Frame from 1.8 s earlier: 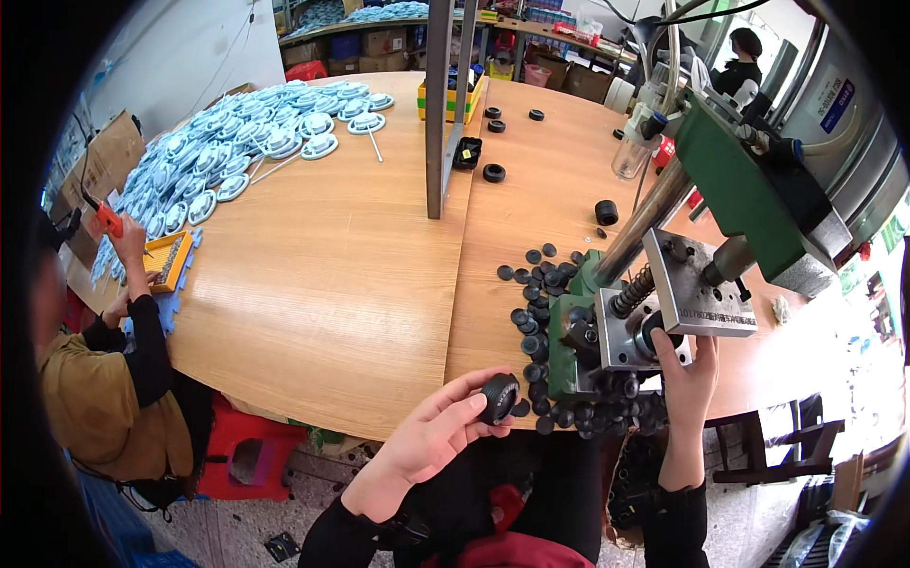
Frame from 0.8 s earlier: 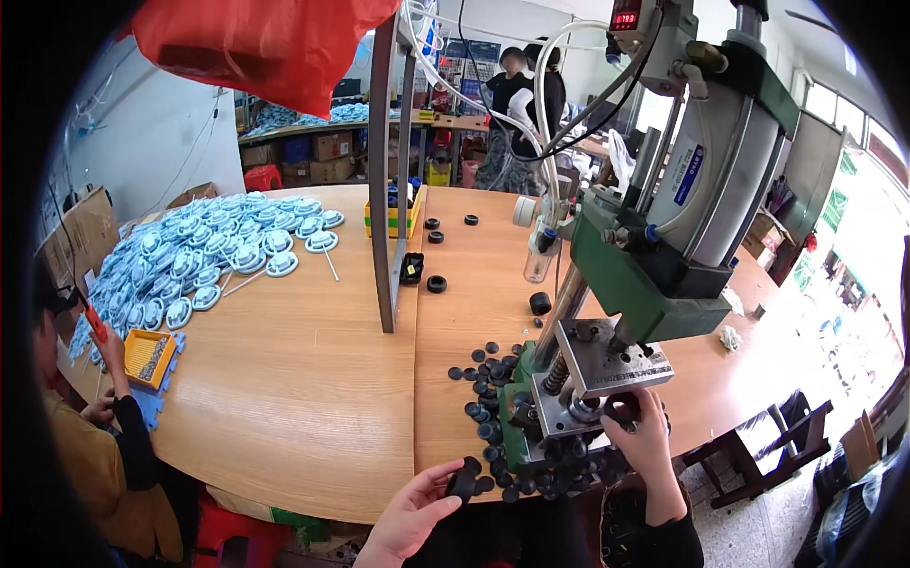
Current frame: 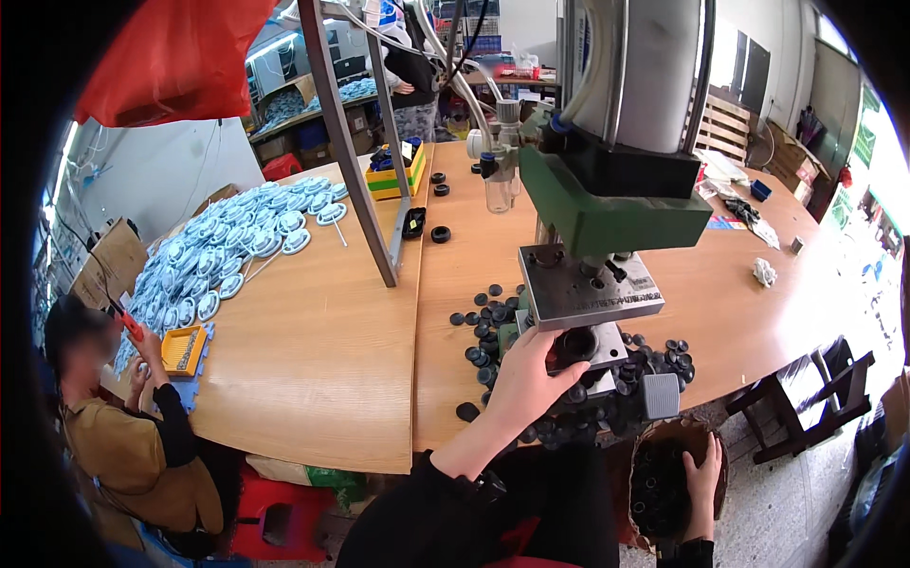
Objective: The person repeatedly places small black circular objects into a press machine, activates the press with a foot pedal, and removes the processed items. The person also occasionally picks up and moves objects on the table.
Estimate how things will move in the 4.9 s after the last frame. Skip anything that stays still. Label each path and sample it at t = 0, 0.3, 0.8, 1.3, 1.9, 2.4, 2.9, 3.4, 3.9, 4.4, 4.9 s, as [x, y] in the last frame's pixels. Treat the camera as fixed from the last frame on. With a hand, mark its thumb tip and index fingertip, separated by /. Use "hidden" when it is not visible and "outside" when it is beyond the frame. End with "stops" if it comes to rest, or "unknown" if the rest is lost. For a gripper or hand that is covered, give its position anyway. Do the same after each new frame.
black rubber toy tire: [574, 345] [571, 333] [569, 336] [573, 341] [590, 347] [600, 363] [619, 383] [637, 402] [679, 450] [698, 473] hidden
black rubber toy tire: [441, 234] [441, 234] [441, 234] [441, 234] [441, 234] [441, 234] [441, 234] [445, 212] [444, 243] [441, 295] [563, 335]
left hand: [585, 366]/[568, 323] [583, 346]/[568, 318] [579, 356]/[560, 318] [494, 397]/[483, 373] [458, 370]/[454, 357] [446, 276]/[438, 253] [456, 255]/[445, 242] [466, 244]/[456, 217] [451, 229]/[448, 223] [451, 305]/[442, 285] [573, 358]/[555, 326]
right hand: [686, 459]/[713, 432] [690, 446]/[707, 424] [652, 404]/[666, 378] [648, 398]/[661, 380] [568, 358]/[597, 324] [568, 366]/[606, 341] [575, 366]/[598, 346] [620, 415]/[647, 378] [715, 459]/[735, 446] [687, 478]/[721, 466] [675, 426]/[704, 397]

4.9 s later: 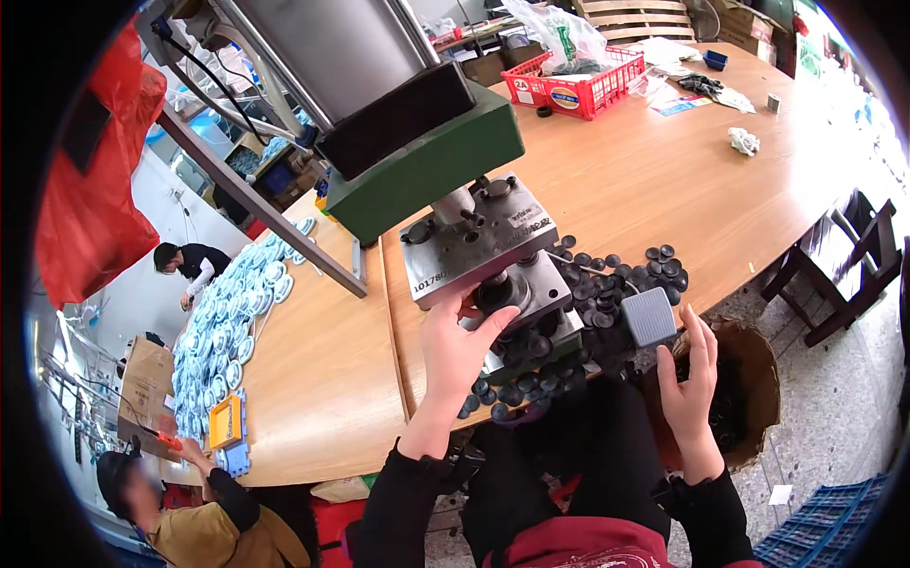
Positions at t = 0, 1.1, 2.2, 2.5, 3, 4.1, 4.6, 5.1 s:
black rubber toy tire: [493, 293] [510, 297] [720, 355] hidden hidden hidden hidden hidden
black rubber toy tire: [494, 193] [494, 193] [494, 193] hidden hidden hidden [379, 354] [487, 317]
left hand: [511, 312]/[484, 286] [453, 385]/[439, 372] [465, 226]/[460, 209] [487, 224]/[489, 204] [467, 247]/[468, 234] [445, 339]/[432, 318] [412, 369]/[381, 321] [506, 341]/[474, 294]
right hand: [666, 350]/[689, 309] [621, 318]/[628, 292] [699, 363]/[718, 334] [728, 392]/[773, 366] [750, 382]/[774, 361] [728, 343]/[739, 318] [704, 349]/[707, 323] [672, 371]/[677, 343]

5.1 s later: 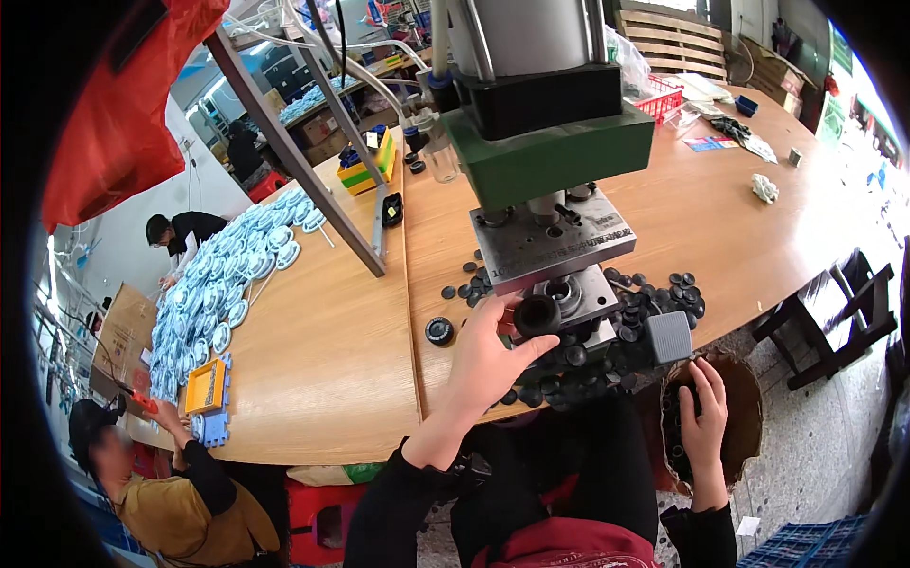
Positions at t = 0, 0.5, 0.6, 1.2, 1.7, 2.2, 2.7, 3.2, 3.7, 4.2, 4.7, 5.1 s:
black rubber toy tire: [536, 315] [551, 287] [555, 288] [548, 288] [553, 294] [553, 294] [578, 315] hidden hidden hidden hidden hidden
black rubber toy tire: [439, 331] [439, 331] [439, 331] [439, 331] [438, 332] [439, 326] [515, 314] [554, 286] [556, 294] [556, 294] [556, 294] [564, 298]
left hand: [549, 342]/[520, 291] [571, 303]/[543, 277] [572, 306]/[541, 281] [567, 302]/[534, 269] [442, 343]/[426, 313] [445, 334]/[425, 306] [526, 338]/[506, 295] [565, 303]/[542, 270] [554, 332]/[525, 298] [477, 388]/[477, 384] [469, 393]/[473, 388] [445, 403]/[450, 401]
right hand: [687, 390]/[694, 365] [676, 387]/[683, 363] [664, 381]/[672, 357] [655, 350]/[668, 321] [659, 343]/[674, 318] [606, 334]/[633, 294] [569, 333]/[600, 295] [719, 417]/[744, 396] [647, 340]/[660, 320] [661, 349]/[671, 325] [597, 326]/[609, 299] [552, 313]/[585, 288]

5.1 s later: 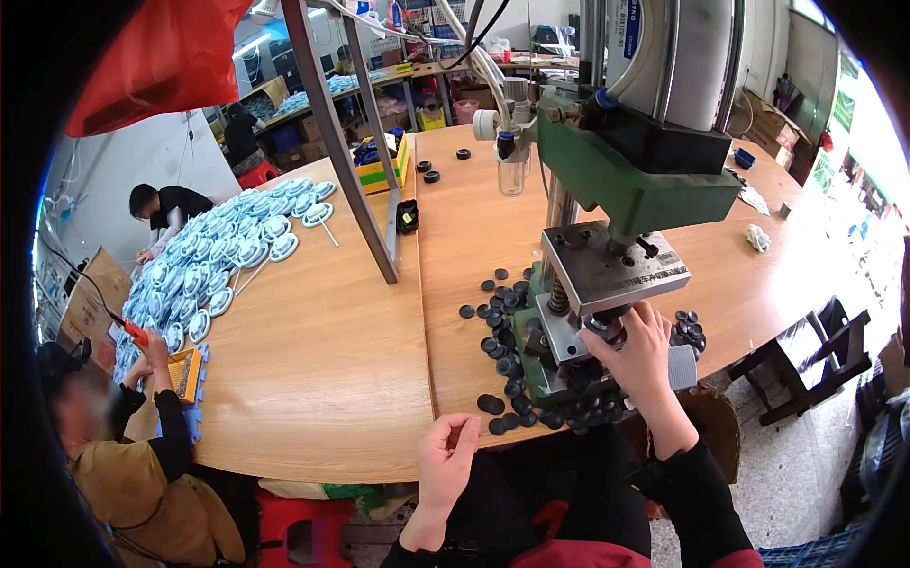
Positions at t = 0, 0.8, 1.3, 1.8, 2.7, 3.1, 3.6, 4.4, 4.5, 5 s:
black rubber toy tire: [606, 324] [606, 317] [704, 426] hidden hidden hidden hidden hidden hidden hidden
left hand: [475, 421]/[479, 419] [478, 427]/[481, 426] [427, 436]/[419, 427] [421, 428]/[415, 432] [500, 423]/[472, 388] [529, 415]/[519, 403] [561, 421]/[551, 381] [577, 411]/[579, 382] [574, 420]/[579, 390] [553, 444]/[571, 407]
right hand: [587, 338]/[617, 317] [607, 316]/[625, 291] [693, 433]/[710, 404] [694, 452]/[708, 436] [623, 466]/[624, 452] [584, 407]/[592, 365] [535, 355]/[541, 352] [589, 417]/[595, 399] [583, 425]/[590, 403] [588, 393]/[591, 364]

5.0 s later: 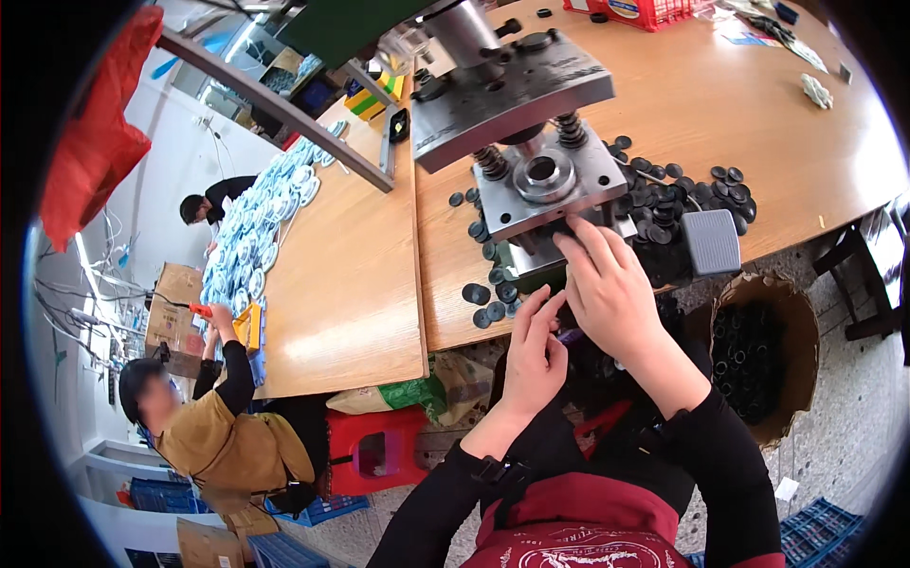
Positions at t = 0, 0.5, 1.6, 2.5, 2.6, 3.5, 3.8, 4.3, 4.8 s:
left hand: [549, 340]/[560, 294] [496, 344]/[498, 318] [422, 319]/[422, 310] [460, 339]/[464, 327] [462, 341]/[468, 328] [820, 256]/[798, 236] [770, 274]/[754, 276] [781, 174]/[768, 182] [651, 72]/[630, 63]
right hand: [572, 274]/[568, 236] [565, 231]/[573, 222] [628, 300]/[644, 307] [655, 318]/[676, 309] [666, 305]/[686, 298] [828, 266]/[829, 252] [823, 241]/[829, 219] [816, 260]/[828, 224] [825, 255]/[829, 230]

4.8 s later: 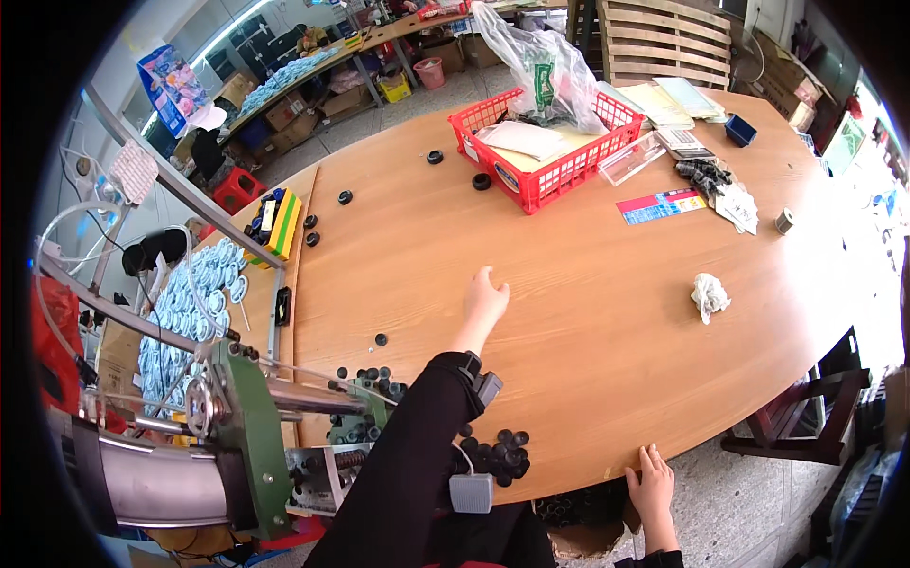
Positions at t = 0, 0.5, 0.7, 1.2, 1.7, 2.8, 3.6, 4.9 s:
black rubber toy tire: [310, 222] [310, 222] [310, 222] [310, 222] [306, 227] [334, 192] [419, 136] [502, 229]
black rubber toy tire: [346, 197] [346, 197] [346, 197] [346, 197] [346, 197] [348, 196] [430, 146] [499, 250]
black rubber toy tire: [435, 156] [435, 156] [435, 156] [435, 156] [435, 156] [435, 156] [435, 156] [481, 247]
left hand: [507, 284]/[491, 267] [490, 207]/[479, 185] [497, 195]/[489, 174] [331, 216]/[320, 214] [319, 224]/[306, 222] [351, 196]/[336, 195] [435, 150]/[421, 140] [494, 264]/[500, 243]
right hand: [629, 472]/[649, 448] [616, 413]/[654, 379] [616, 417]/[654, 380] [627, 427]/[668, 388] [635, 429]/[674, 389] unknown

